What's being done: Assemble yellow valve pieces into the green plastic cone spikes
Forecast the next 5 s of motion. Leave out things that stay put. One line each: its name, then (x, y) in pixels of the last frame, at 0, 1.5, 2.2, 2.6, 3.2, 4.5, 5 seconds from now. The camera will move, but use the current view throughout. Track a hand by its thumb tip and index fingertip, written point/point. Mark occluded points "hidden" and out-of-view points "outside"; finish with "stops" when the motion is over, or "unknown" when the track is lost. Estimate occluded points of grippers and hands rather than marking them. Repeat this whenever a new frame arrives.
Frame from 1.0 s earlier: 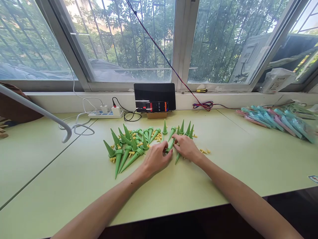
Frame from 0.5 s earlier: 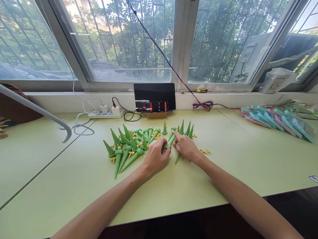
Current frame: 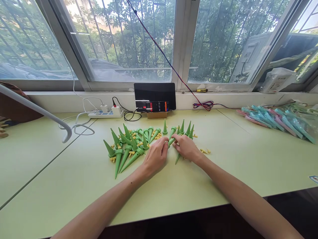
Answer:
small yellow valve piece: hidden hidden (172, 149) (172, 149) hidden (169, 145) (168, 144)
left hand: (167, 142)/(170, 143) (168, 140)/(166, 146) (166, 138)/(165, 145) (166, 138)/(165, 145) (166, 138)/(164, 144) (165, 137)/(164, 143) (166, 138)/(165, 141)
right hand: (175, 143)/(171, 139) (174, 144)/(171, 138) (176, 143)/(170, 136) (174, 144)/(169, 136) (172, 152)/(168, 136) (170, 145)/(165, 137) (168, 145)/(165, 136)

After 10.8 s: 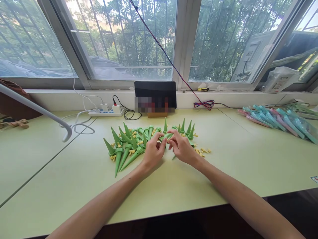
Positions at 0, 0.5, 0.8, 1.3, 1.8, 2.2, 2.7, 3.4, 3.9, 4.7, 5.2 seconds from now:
left hand: (167, 139)/(166, 139) (167, 139)/(166, 139) (167, 139)/(167, 138) (167, 139)/(167, 138) (171, 143)/(169, 137) (172, 145)/(170, 136) (171, 150)/(170, 138) stops

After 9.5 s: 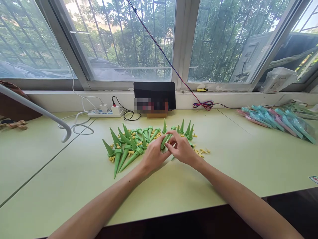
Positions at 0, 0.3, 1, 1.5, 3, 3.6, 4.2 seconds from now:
left hand: (169, 148)/(168, 137) (169, 147)/(167, 137) (169, 147)/(167, 138) (169, 148)/(167, 137) (168, 149)/(169, 142) stops
right hand: (167, 145)/(165, 135) (166, 144)/(167, 135) (167, 144)/(169, 149) (166, 144)/(170, 150) (167, 146)/(169, 152) (164, 146)/(167, 153) (166, 148)/(171, 154)

